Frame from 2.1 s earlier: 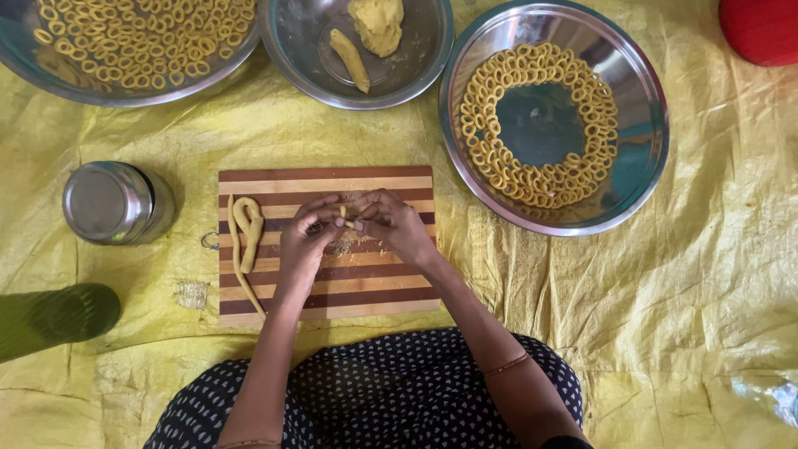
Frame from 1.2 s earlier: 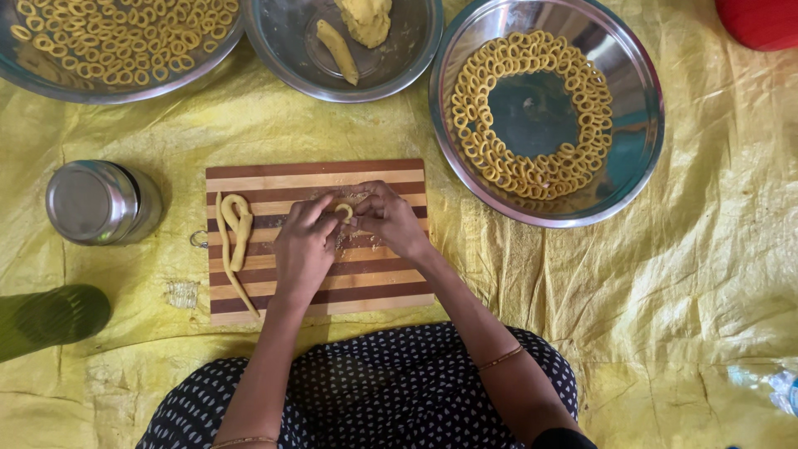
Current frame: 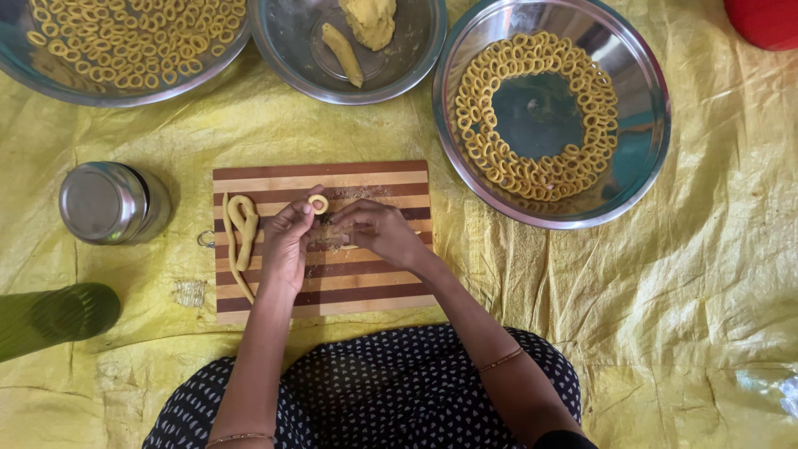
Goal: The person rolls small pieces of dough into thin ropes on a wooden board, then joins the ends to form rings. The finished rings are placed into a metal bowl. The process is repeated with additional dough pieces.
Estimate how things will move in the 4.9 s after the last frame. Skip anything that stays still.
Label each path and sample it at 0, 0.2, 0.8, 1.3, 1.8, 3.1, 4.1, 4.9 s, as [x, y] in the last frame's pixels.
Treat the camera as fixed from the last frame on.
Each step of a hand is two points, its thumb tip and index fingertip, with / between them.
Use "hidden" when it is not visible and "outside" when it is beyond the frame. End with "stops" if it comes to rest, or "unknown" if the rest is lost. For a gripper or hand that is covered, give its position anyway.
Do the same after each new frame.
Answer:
small yellow dough ring: [318, 205] [316, 202] [327, 208] [332, 210] [344, 222] stops
left hand: [310, 206]/[316, 206] [314, 205]/[318, 206] [321, 206]/[328, 207] [327, 214]/[331, 213] [342, 220]/[343, 220] [334, 218]/[340, 211] stops
right hand: [349, 239]/[334, 227] [346, 238]/[335, 225] [341, 236]/[333, 225] [351, 221]/[341, 203] [351, 219]/[347, 213] [352, 216]/[348, 203] [351, 218]/[349, 209] [351, 218]/[348, 211]

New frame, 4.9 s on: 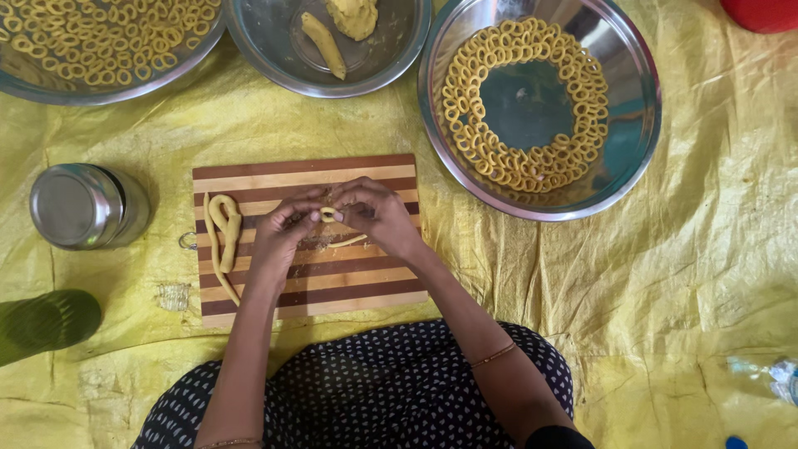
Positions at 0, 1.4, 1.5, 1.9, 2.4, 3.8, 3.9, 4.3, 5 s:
small yellow dough ring: [328, 215] [496, 114] [496, 115] [496, 120] [515, 112] hidden hidden hidden hidden
left hand: [320, 217]/[322, 206] [494, 112]/[496, 111] [494, 114]/[497, 114] [496, 117]/[499, 115] [514, 102]/[522, 99] [320, 240]/[322, 232] [312, 239]/[321, 226] [298, 243]/[316, 224] [301, 238]/[322, 213]
right hand: [337, 216]/[333, 208] [346, 186]/[344, 177] [346, 186]/[344, 177] [346, 189]/[344, 180] [339, 202]/[335, 188] [369, 231]/[363, 214] [372, 230]/[369, 213] [377, 240]/[378, 229] [382, 213]/[384, 203]

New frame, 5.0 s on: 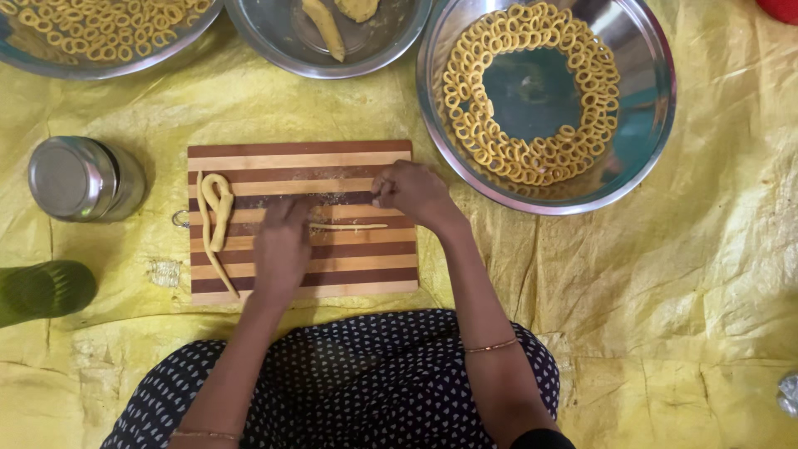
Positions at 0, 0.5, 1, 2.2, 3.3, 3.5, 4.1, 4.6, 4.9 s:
thin yellow dough rope: [347, 226] [356, 185] [361, 241] [356, 248] [361, 258] [361, 251] [360, 251] [359, 251] [356, 202]
left hand: [294, 224]/[316, 200] [364, 123]/[313, 90] [393, 247]/[360, 205] [331, 234]/[288, 204] [375, 262]/[333, 220] [401, 249]/[362, 207] [394, 179]/[353, 143] [409, 240]/[374, 197] [395, 134]/[356, 90]
right hand: [375, 203]/[378, 193] [404, 147]/[406, 139] [398, 153]/[397, 145] [401, 151]/[401, 141] [400, 153]/[398, 142] [402, 151]/[399, 138] [404, 149]/[401, 136] [406, 149]/[404, 138] [411, 144]/[409, 132]

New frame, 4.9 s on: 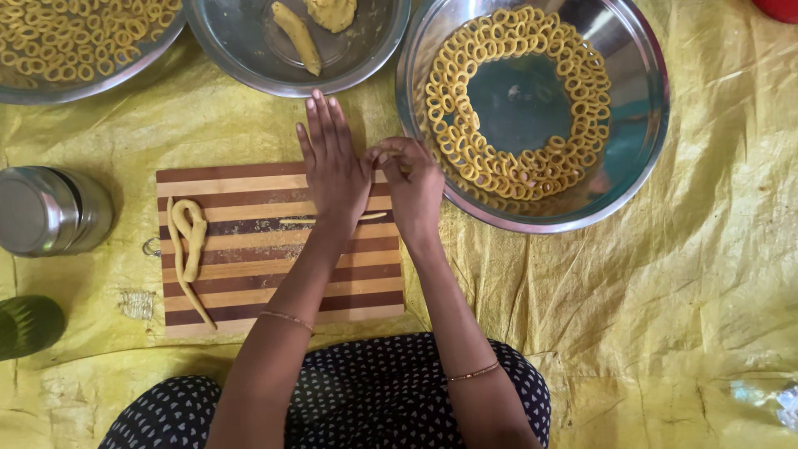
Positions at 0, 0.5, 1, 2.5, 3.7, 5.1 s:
thin yellow dough rope: [333, 220] [336, 279] [341, 222] [356, 260] [347, 279] [320, 269]
left hand: [373, 145]/[328, 100] [371, 279]/[334, 230] [339, 167]/[288, 134] [361, 244]/[325, 199] [392, 325]/[358, 270] [264, 216]/[269, 200]
right hand: [388, 158]/[385, 146] [385, 161]/[386, 147] [385, 161]/[385, 150] [381, 165]/[381, 152] [383, 163]/[384, 150] [332, 277]/[332, 254]

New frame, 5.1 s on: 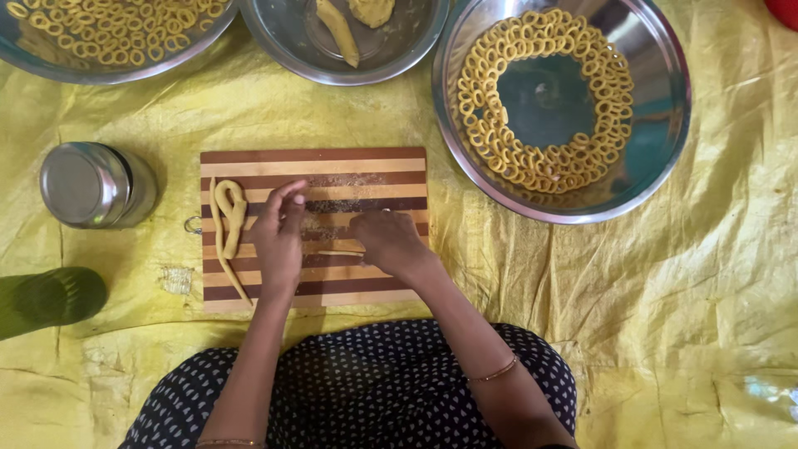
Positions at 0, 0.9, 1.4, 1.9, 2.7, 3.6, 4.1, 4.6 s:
thin yellow dough rope: [349, 253] [348, 253] [363, 228] [365, 203] [356, 218] [371, 229] [366, 221] [355, 208]
small yellow dough ring: hidden hidden hidden hidden hidden [345, 204] [319, 197] [316, 199]
left hand: [301, 199]/[306, 185] [320, 203]/[331, 194] [328, 215]/[340, 208] [342, 225]/[347, 222] [337, 216]/[336, 207] [339, 217]/[336, 212] [313, 204]/[317, 204] [314, 203]/[315, 197]
right hand: [361, 261]/[361, 240] [361, 250]/[359, 250] [353, 225]/[355, 215] [360, 205]/[357, 190] [350, 213]/[349, 194] [351, 213]/[349, 192] [355, 202]/[347, 193] [355, 212]/[339, 205]

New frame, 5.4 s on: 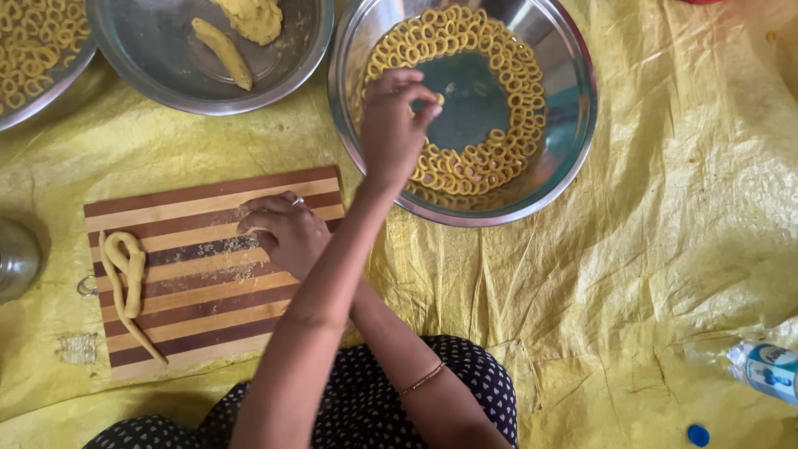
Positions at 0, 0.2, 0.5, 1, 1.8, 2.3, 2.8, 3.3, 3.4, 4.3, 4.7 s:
thin yellow dough rope: [259, 232] [256, 229] [260, 231] [267, 232] [280, 259] [267, 239] [256, 220] [248, 223] stops
left hand: [436, 104]/[431, 106] [436, 130]/[439, 127] [426, 142]/[430, 142] [648, 281]/[667, 267] [231, 247]/[251, 231] [240, 238]/[249, 225] [240, 235]/[240, 225] [247, 239]/[244, 230] [246, 240]/[243, 230] [247, 237]/[252, 227] [241, 236]/[242, 230]
right hand: [264, 236]/[247, 232] [268, 233]/[250, 229] [269, 232]/[252, 231] [266, 238]/[252, 230] [296, 214]/[283, 204] [271, 264]/[272, 242] [273, 235]/[261, 215] [278, 228]/[261, 219] [271, 232]/[254, 219] [259, 239]/[260, 228] [263, 238]/[264, 226]

